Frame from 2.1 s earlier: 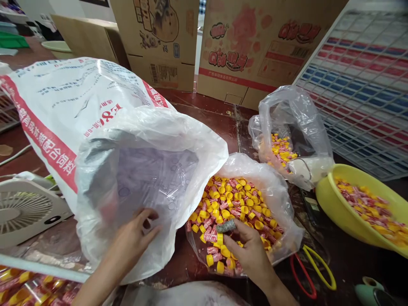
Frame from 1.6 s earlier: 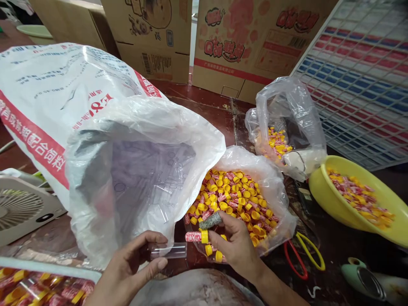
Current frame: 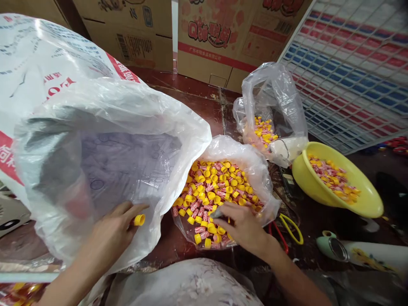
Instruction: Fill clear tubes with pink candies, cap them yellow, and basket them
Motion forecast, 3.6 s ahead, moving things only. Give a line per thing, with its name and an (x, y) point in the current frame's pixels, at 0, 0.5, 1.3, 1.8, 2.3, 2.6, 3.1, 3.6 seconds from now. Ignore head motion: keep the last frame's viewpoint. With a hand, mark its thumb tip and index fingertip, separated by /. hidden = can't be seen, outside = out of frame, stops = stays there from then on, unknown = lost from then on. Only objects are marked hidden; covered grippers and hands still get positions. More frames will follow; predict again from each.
yellow cap with pink candy: (138, 220) (123, 237) (137, 253) hidden hidden hidden hidden hidden
clear plastic tube: (131, 224) (117, 244) (144, 259) hidden hidden hidden hidden hidden
clear plastic tube: hidden (140, 225) (167, 244) hidden hidden hidden hidden hidden
clear plastic tube: hidden hidden hidden hidden hidden hidden (170, 255) (138, 252)
yellow cap with bare stem: hidden hidden hidden hidden hidden hidden (198, 252) (216, 220)
left hand: (135, 220)/(147, 211) (143, 232)/(144, 222) (176, 245)/(175, 238) unknown
right hand: (216, 217)/(221, 223) (213, 219)/(216, 227) (178, 245)/(193, 242) (208, 226)/(211, 229) (204, 246)/(195, 246) (212, 245)/(208, 245) (194, 249)/(197, 241) (221, 211)/(215, 215)

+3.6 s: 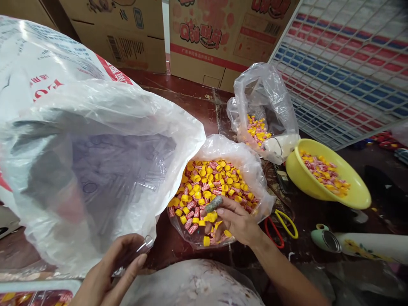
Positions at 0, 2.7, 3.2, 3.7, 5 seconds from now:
clear plastic tube: (134, 254) (148, 250) (159, 249) (156, 238) (140, 253)
yellow cap with pink candy: hidden hidden (168, 236) (161, 225) (134, 248)
left hand: (142, 256)/(141, 242) (156, 254)/(158, 236) (169, 246)/(175, 232) (170, 224)/(168, 223) (164, 230)/(167, 225)
right hand: (215, 208)/(210, 213) (184, 228)/(182, 227) (175, 239)/(169, 236) (162, 266)/(164, 209) (164, 234)/(185, 230)

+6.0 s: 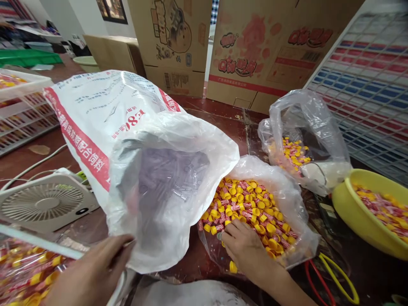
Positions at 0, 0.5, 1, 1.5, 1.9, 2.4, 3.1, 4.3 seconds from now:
yellow cap with pink candy: hidden (222, 239) (209, 249) (204, 252) (182, 194) (146, 223) (164, 245) (181, 247)
clear plastic tube: hidden hidden (188, 249) (193, 255) (173, 245) (145, 232) (163, 254) (180, 256)
clear plastic tube: hidden hidden hidden hidden hidden (164, 222) (186, 243) (196, 250)
left hand: (137, 239)/(138, 236) (171, 228)/(167, 224) (197, 252)/(187, 243) (205, 250)/(204, 246) (180, 193)/(183, 189) (166, 225)/(165, 218) (185, 248)/(184, 238) (204, 253)/(202, 239)
right hand: (226, 239)/(225, 244) (226, 234)/(223, 233) (210, 247)/(211, 244) (210, 248)/(218, 244) (247, 208)/(250, 216) (233, 210)/(235, 217) (222, 215)/(222, 220) (205, 242)/(208, 241)

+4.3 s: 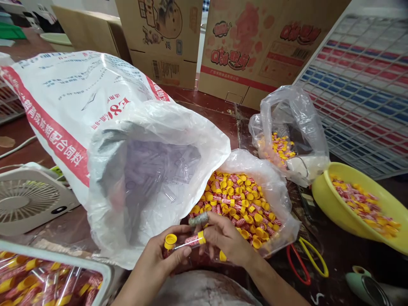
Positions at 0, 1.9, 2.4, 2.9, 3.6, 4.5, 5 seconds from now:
clear plastic tube: hidden hidden (170, 211) (170, 202) (195, 236) (190, 267) hidden
yellow cap with pink candy: hidden hidden hidden hidden (219, 227) (197, 260) hidden
right hand: (195, 235)/(198, 234) (228, 257)/(216, 248) (300, 150)/(300, 157) (239, 192)/(239, 195) (223, 230)/(230, 231) (197, 236)/(198, 242) (212, 200)/(215, 197)

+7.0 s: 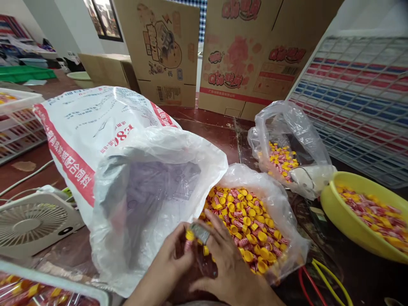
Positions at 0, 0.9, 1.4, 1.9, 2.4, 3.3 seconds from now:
yellow cap with pink candy: (190, 236) (178, 270) (189, 267) (186, 262) (169, 238) (152, 295)
clear plastic tube: (187, 248) (171, 275) (184, 275) (185, 273) hidden hidden
yellow cap with pink candy: hidden (216, 234) (210, 249) (199, 255) (173, 230) (167, 281)
clear plastic tube: hidden (191, 267) (201, 281) (199, 269) hidden hidden
left hand: (196, 236)/(195, 235) (197, 273)/(194, 263) (212, 274)/(207, 272) (209, 275)/(204, 270) (172, 235)/(173, 237) (183, 277)/(185, 261)
right hand: (189, 278)/(198, 227) (213, 232)/(213, 234) (214, 241)/(211, 238) (181, 302)/(194, 254) (211, 261)/(210, 267) (205, 241)/(201, 232)

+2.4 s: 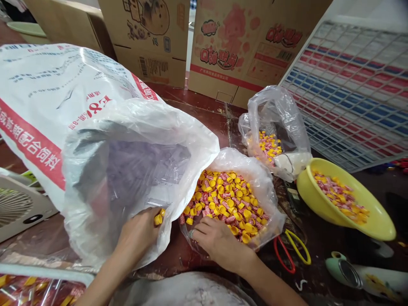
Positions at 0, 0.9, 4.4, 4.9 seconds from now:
yellow cap with pink candy: (157, 220) (142, 273) hidden hidden
yellow cap with pink candy: (162, 213) (157, 259) hidden hidden
left hand: (161, 218)/(162, 219) (173, 254)/(176, 239) unknown
right hand: (199, 238)/(199, 243) (196, 220)/(191, 212) unknown

